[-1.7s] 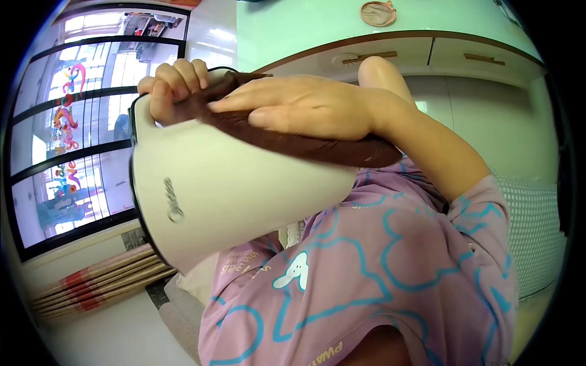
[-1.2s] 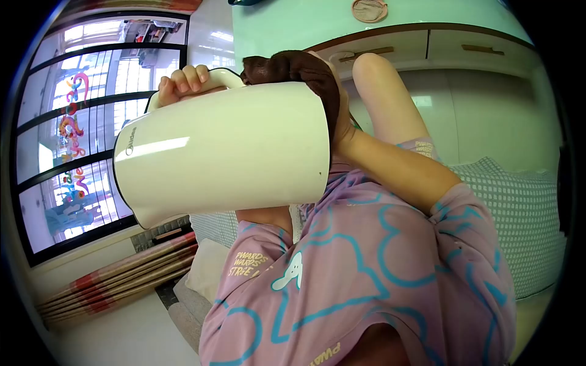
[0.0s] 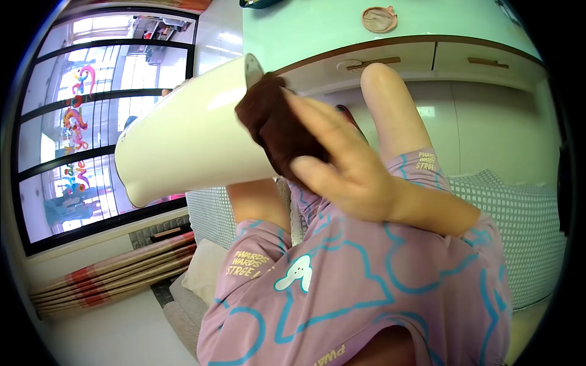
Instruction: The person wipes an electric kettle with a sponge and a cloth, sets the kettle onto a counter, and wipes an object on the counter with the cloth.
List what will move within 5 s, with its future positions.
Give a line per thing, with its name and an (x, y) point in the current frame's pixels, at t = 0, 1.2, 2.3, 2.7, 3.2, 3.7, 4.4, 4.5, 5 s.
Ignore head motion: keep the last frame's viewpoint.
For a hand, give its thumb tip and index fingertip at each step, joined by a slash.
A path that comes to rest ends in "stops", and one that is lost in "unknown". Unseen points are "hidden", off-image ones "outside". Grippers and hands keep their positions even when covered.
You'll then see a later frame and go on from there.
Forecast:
white electric kettle with black lid: (197, 137) (242, 205) (185, 232) (171, 232) (179, 248) (198, 248) (165, 189) (203, 161) (205, 243)
dark brown cloth: (279, 126) (185, 171) (151, 201) (243, 200) (217, 211) (177, 227) (116, 250) (121, 258) (251, 219)
left hand: (179, 96)/(202, 105) (201, 94)/(210, 108) (156, 136)/(159, 151) (151, 195)/(148, 197) (178, 153)/(172, 170) (206, 118)/(192, 138) (182, 134)/(169, 151) (181, 135)/(169, 150) (158, 193)/(149, 197)
right hand: (305, 165)/(283, 99) (222, 161)/(179, 157) (178, 181)/(144, 183) (275, 202)/(237, 197) (245, 235)/(189, 223) (250, 221)/(186, 232) (136, 292)/(111, 236) (159, 306)/(117, 259) (288, 222)/(236, 200)

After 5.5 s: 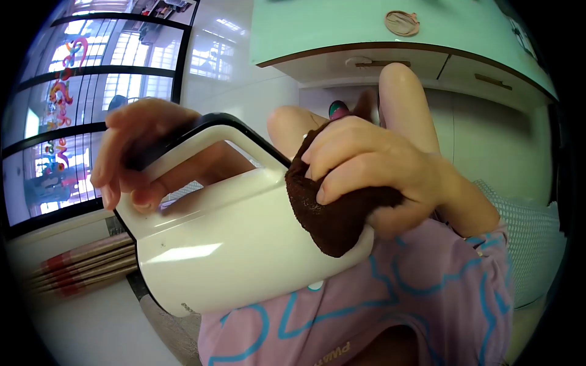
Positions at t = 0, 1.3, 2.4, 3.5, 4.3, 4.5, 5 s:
white electric kettle with black lid: (247, 242) (265, 239) (213, 242) (245, 216) (253, 174) (264, 158) (303, 104)
dark brown cloth: (331, 203) (341, 174) (259, 189) (373, 125) (329, 108) (309, 117) (315, 67)
left hand: (128, 190)/(126, 207) (141, 206)/(137, 211) (148, 148)/(155, 169) (140, 150)/(154, 161) (197, 86)/(192, 95) (235, 74)/(245, 64) (264, 56)/(270, 56)
right hand: (374, 200)/(336, 179) (359, 179)/(329, 167) (274, 247)/(248, 199) (384, 130)/(359, 109) (359, 103)/(306, 72) (310, 107)/(270, 86) (288, 12)/(276, 1)

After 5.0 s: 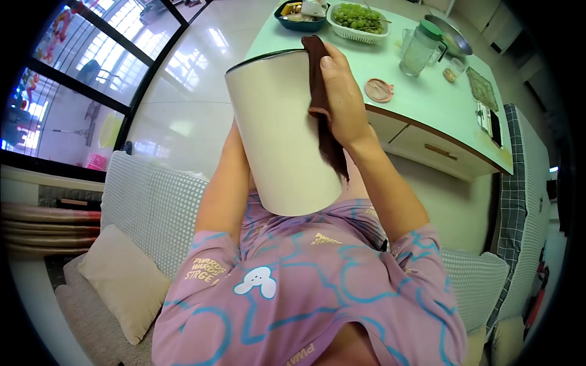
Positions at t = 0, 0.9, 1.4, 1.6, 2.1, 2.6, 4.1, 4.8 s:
white electric kettle with black lid: (282, 133) (291, 82) (277, 63) (261, 57) (281, 98) (284, 84) (292, 72) (290, 92)
dark brown cloth: (320, 105) (328, 124) (338, 106) (333, 98) (372, 90) (371, 122) (360, 142) (332, 162)
left hand: (269, 81)/(271, 82) (250, 91)/(248, 77) (229, 91)/(224, 75) (221, 96)/(216, 78) (230, 103)/(232, 91) (237, 107)/(232, 95) (231, 110)/(220, 100) (222, 121)/(221, 114)
right hand: (328, 60)/(314, 44) (308, 164)/(295, 146) (301, 146)/(286, 126) (318, 112)/(325, 66) (342, 75)/(322, 73) (352, 102)/(354, 90) (359, 119)/(353, 107) (330, 149)/(327, 140)

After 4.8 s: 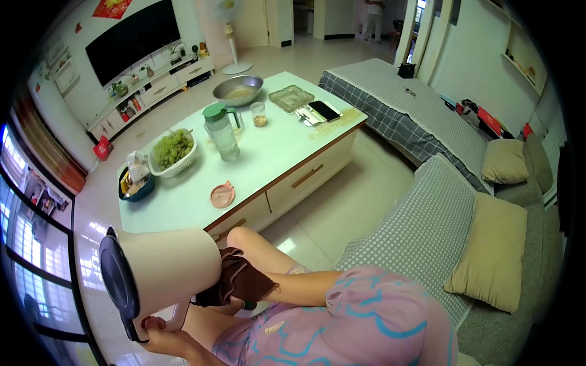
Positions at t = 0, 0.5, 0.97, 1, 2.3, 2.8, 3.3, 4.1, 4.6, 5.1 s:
white electric kettle with black lid: (165, 270) (143, 291) (155, 311) (152, 314) (146, 307) (158, 304) (156, 312) (156, 307) (159, 317) (162, 326)
dark brown cloth: (236, 279) (234, 274) (151, 303) (145, 320) (162, 310) (181, 329) (198, 323) (193, 340) (191, 339) (197, 341)
left hand: (149, 319)/(144, 316) (150, 333)/(143, 335) (164, 342)/(158, 344) (166, 341)/(159, 343) (159, 348)/(152, 334) (156, 336)/(155, 336) (151, 337)/(151, 337) (182, 338)/(166, 339) (176, 340)/(157, 335) (174, 342)/(166, 351)
right hand: (225, 274)/(220, 268) (229, 277)/(226, 269) (149, 308)/(136, 293) (140, 314)/(125, 302) (185, 335)/(173, 336) (192, 340)/(181, 332) (206, 322)/(198, 317) (194, 341)/(181, 335) (137, 325)/(128, 317) (133, 328)/(125, 320)

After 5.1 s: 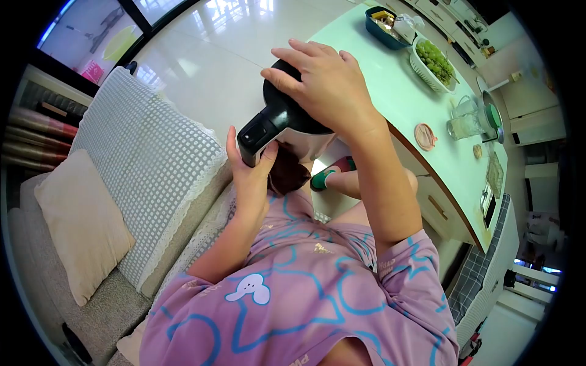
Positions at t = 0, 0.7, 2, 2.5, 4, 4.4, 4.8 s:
white electric kettle with black lid: (298, 119) (285, 103) (290, 111) (294, 111) (299, 108) (303, 117) (311, 114)
dark brown cloth: (287, 171) (237, 196) (230, 123) (261, 185) (259, 170) (244, 117) (271, 126)
left hand: (274, 141)/(235, 127) (240, 189)/(233, 165) (234, 109)/(246, 100) (252, 151)/(254, 145) (292, 173)/(274, 136) (243, 96)/(247, 81) (302, 151)/(272, 74)
right hand: (278, 77)/(278, 59) (259, 60)/(281, 46) (280, 56)/(300, 55) (288, 57)/(303, 58) (312, 56)/(322, 65) (313, 63)/(324, 71) (324, 63)/(330, 71)

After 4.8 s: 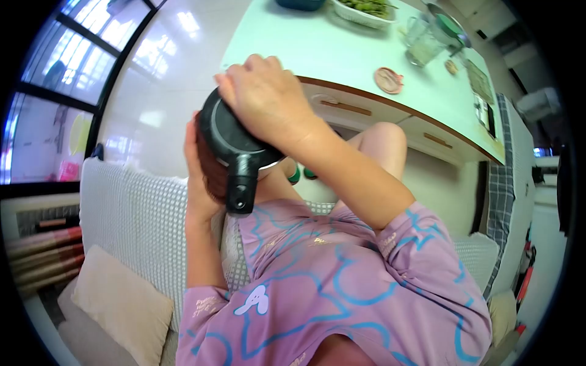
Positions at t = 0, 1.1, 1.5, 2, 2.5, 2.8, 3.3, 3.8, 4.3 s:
white electric kettle with black lid: (240, 137) (236, 159) (212, 156) (219, 147) (214, 148) (211, 140) (227, 132) (224, 125) (205, 134)
dark brown cloth: (211, 169) (179, 145) (213, 241) (167, 216) (234, 226) (231, 215) (211, 236) (223, 225) (268, 201)
left hand: (253, 174)/(185, 122) (232, 131)/(230, 118) (249, 221)/(228, 204) (154, 209)/(158, 196) (242, 220)/(224, 215) (238, 209)/(214, 213) (210, 227)/(203, 216) (191, 234)/(190, 206) (209, 193)/(200, 185)
right hand: (223, 83)/(238, 83) (220, 99)/(224, 64) (198, 102)/(205, 95) (197, 90)/(208, 85) (191, 86)/(204, 82) (178, 107)/(179, 94) (232, 228)/(202, 229) (238, 209)/(219, 208) (292, 151)/(285, 118)

